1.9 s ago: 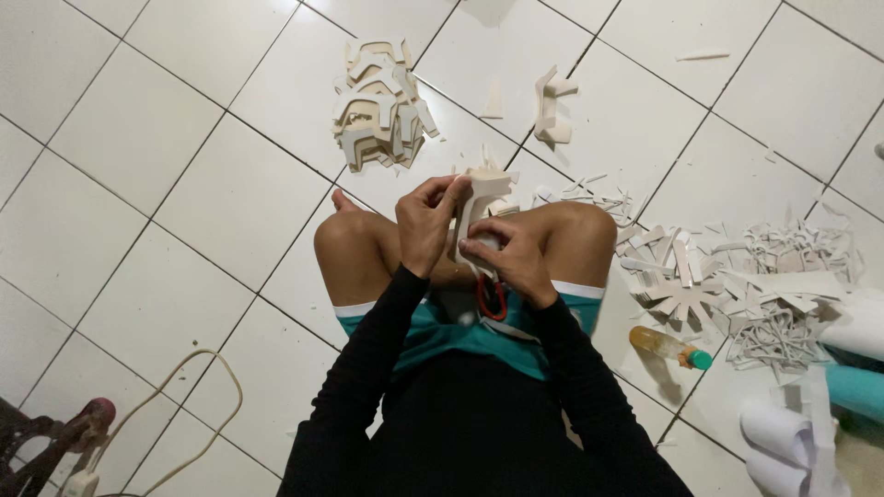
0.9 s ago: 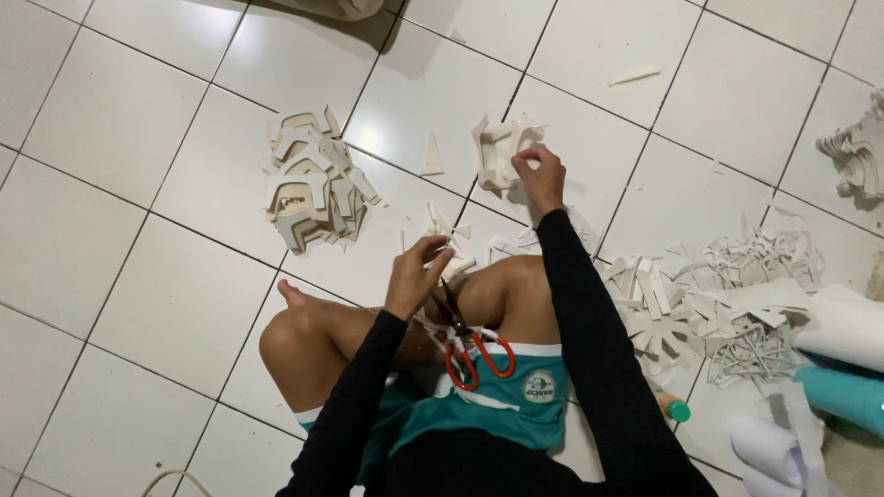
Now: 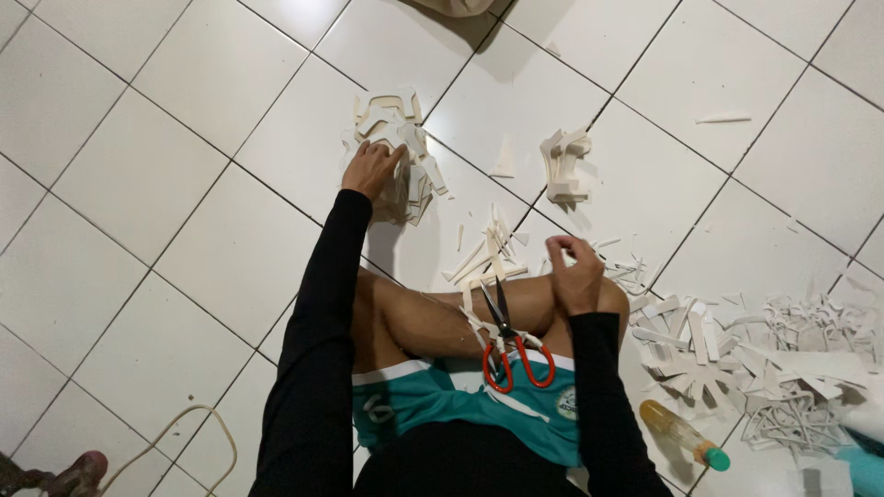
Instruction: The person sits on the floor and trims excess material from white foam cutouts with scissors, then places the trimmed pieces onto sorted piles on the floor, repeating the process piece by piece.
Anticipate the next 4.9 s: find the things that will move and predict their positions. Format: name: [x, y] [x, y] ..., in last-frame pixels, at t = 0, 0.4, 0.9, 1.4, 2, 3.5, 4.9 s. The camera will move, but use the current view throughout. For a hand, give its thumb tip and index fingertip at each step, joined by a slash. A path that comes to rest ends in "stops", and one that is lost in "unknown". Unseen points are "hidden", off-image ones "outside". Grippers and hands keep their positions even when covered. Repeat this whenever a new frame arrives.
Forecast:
white foam cutout: [383, 144] [456, 255] [494, 315] [455, 245] [487, 310] [477, 286] [575, 164]
left hand: [391, 154]/[410, 132] [450, 231]/[449, 206] [463, 281]/[482, 272] [421, 266]/[428, 245] [474, 315]/[447, 285] [458, 245]/[471, 239] [392, 193]/[391, 181]
right hand: [553, 242]/[555, 240] [455, 254]/[469, 223] [493, 250]/[482, 255] [532, 270]/[497, 244] [502, 266]/[502, 255] [469, 294]/[471, 288] [568, 162]/[574, 168]

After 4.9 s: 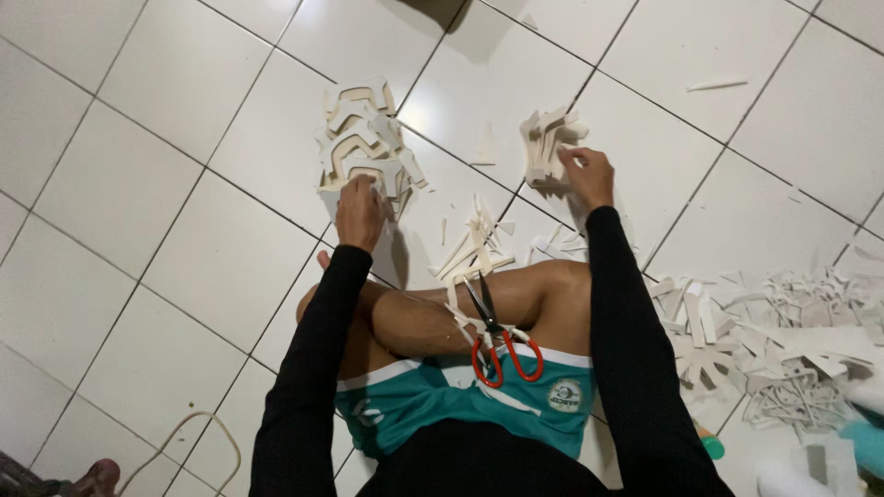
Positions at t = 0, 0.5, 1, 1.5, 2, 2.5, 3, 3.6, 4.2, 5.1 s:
red-handled scissors: [496, 334] [496, 334] [496, 334] [496, 334] [501, 318] [519, 318] [489, 356] [489, 365] [490, 363] [504, 363]
white foam cutout: [356, 188] [361, 172] [463, 279] [476, 307] [393, 260] [384, 247] [391, 255] [419, 267] [446, 311] [434, 339]
left hand: [375, 189]/[373, 176] [377, 180]/[386, 153] [449, 261]/[450, 239] [483, 349]/[468, 329] [428, 265]/[426, 249] [421, 274]/[415, 259] [437, 297]/[424, 251] [434, 301]/[430, 273] [429, 288]/[429, 252] [437, 324]/[443, 289]
right hand: [556, 143]/[563, 148] [532, 226]/[537, 221] [459, 260]/[467, 241] [515, 290]/[511, 276] [497, 336]/[508, 309] [499, 322]/[506, 299] [483, 356]/[476, 353] [487, 371]/[486, 374] [486, 360]/[482, 365] [505, 365]/[503, 373]

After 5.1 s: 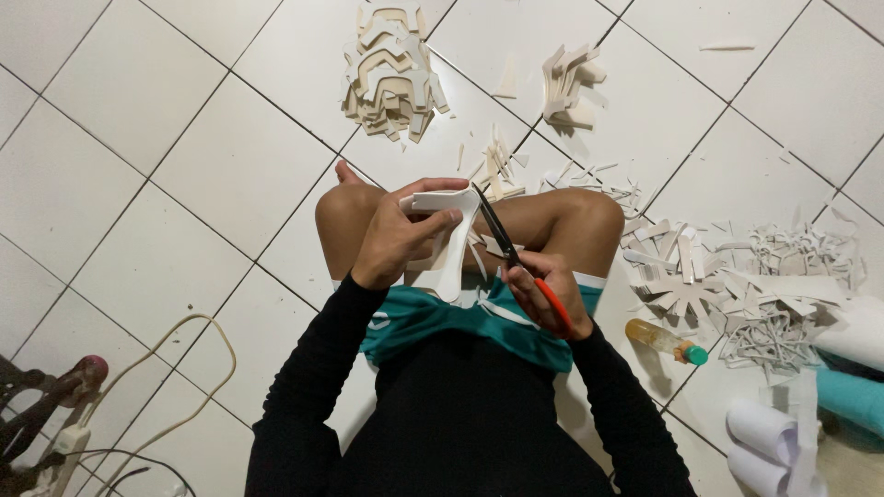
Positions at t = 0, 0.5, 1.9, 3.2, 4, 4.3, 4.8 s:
red-handled scissors: [514, 261] [529, 255] [518, 284] stops
white foam cutout: [450, 235] [474, 156] [509, 238] [473, 221] [492, 191] [499, 192] [529, 184]
left hand: [456, 217]/[463, 189] [450, 197]/[436, 179] [479, 213]/[494, 212] [487, 182]/[488, 199] [471, 177]/[472, 165] [477, 174]/[482, 160] [501, 217]/[508, 215]
right hand: [513, 267]/[507, 284] [530, 260]/[552, 242] [501, 190]/[495, 217] [505, 211]/[490, 200] [484, 208]/[505, 185] [495, 215]/[493, 212] [520, 211]/[521, 202]

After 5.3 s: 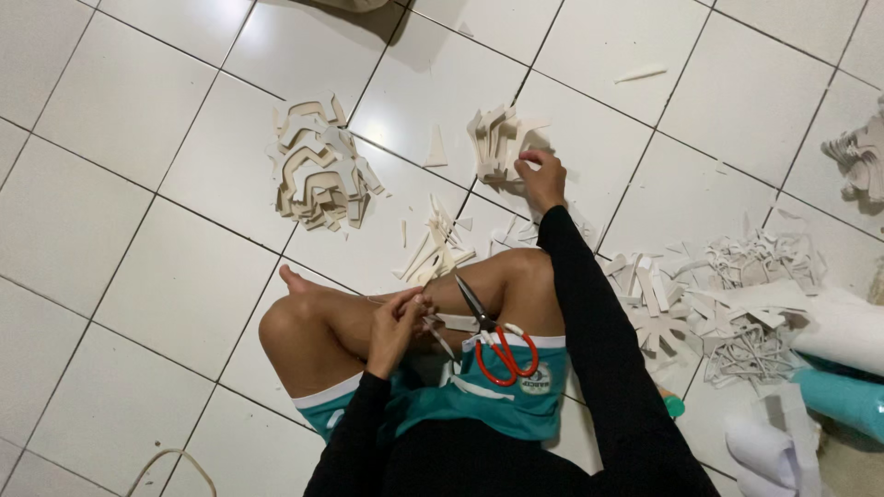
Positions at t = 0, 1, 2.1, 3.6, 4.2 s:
white foam cutout: hidden hidden hidden [306, 134] [413, 264]
stack of folded foam cutouts: [497, 146] [483, 154] [483, 146] [480, 153] [480, 153]
left hand: [417, 300]/[422, 290] [433, 170]/[435, 142] [471, 181]/[476, 134] [295, 135]/[283, 124] [403, 260]/[393, 236]
right hand: [512, 154]/[518, 147] [489, 173]/[499, 167] [487, 180]/[471, 143] [464, 267]/[466, 247] [411, 255]/[403, 234]

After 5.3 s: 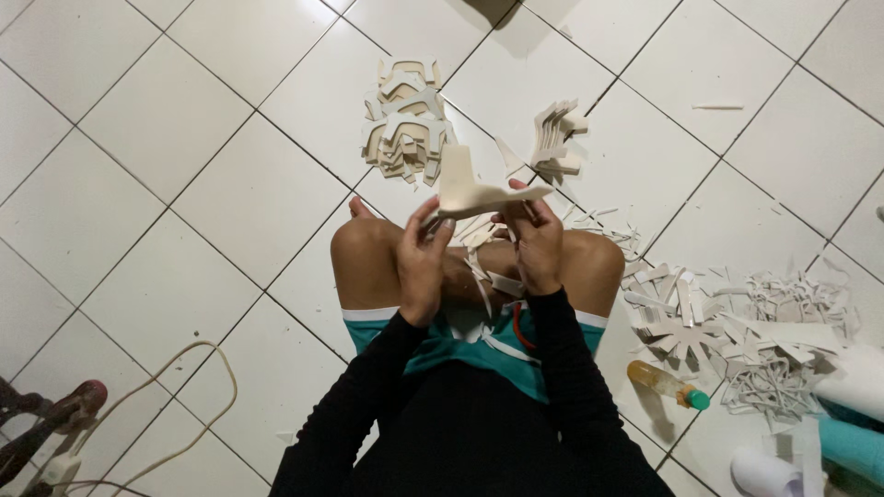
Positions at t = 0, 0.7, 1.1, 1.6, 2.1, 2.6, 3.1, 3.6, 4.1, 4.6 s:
white foam cutout: [477, 191] [471, 243] [480, 247] [492, 221] [513, 189] [594, 152] [568, 140] stops
white foam cutout: hidden hidden hidden [411, 103] [411, 103] [411, 103] [411, 103] [413, 106] [494, 212] [513, 258]
left hand: [449, 219]/[431, 194] [477, 200]/[484, 205] [483, 203]/[478, 203] [471, 196]/[472, 188] [486, 237]/[490, 234] [471, 261]/[477, 254] [438, 215]/[435, 205] [433, 120]/[443, 91] [477, 200]/[478, 187] [471, 224]/[484, 218]
right hand: [515, 199]/[511, 182] [502, 230]/[488, 215] [499, 231]/[486, 219] [469, 248]/[487, 224] [501, 222]/[511, 221] [577, 172]/[586, 168] [555, 150]/[559, 150] [541, 201]/[541, 202] [488, 192]/[485, 185] [496, 205]/[488, 215]

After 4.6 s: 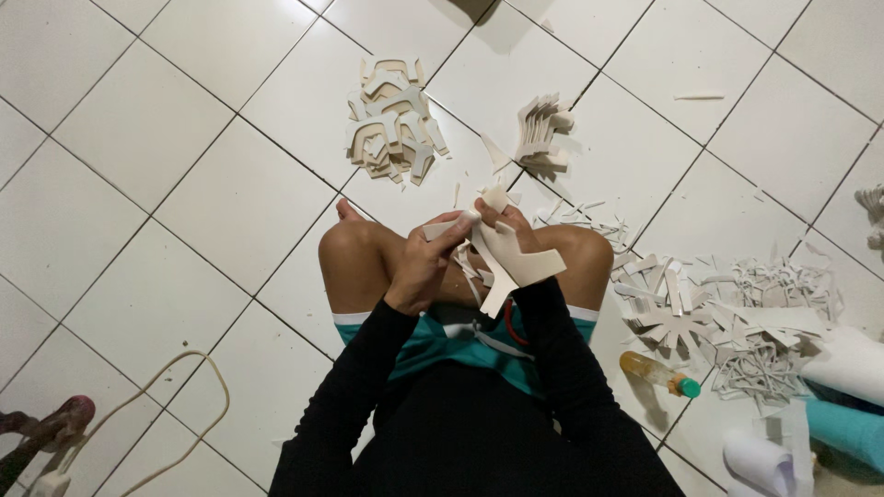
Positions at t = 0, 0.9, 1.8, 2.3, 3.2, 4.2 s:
white foam cutout: [503, 255] [471, 213] [475, 240] [470, 216] [491, 187] [536, 206]
left hand: [460, 223]/[472, 216] [476, 218]/[468, 197] [459, 209]/[444, 190] [457, 191]/[460, 184] [464, 232]/[470, 225] [522, 214]/[516, 207]
right hand: [485, 202]/[477, 213] [482, 220]/[481, 206] [487, 223]/[478, 213] [461, 244]/[461, 234] [498, 215]/[493, 206] [529, 231]/[528, 224]

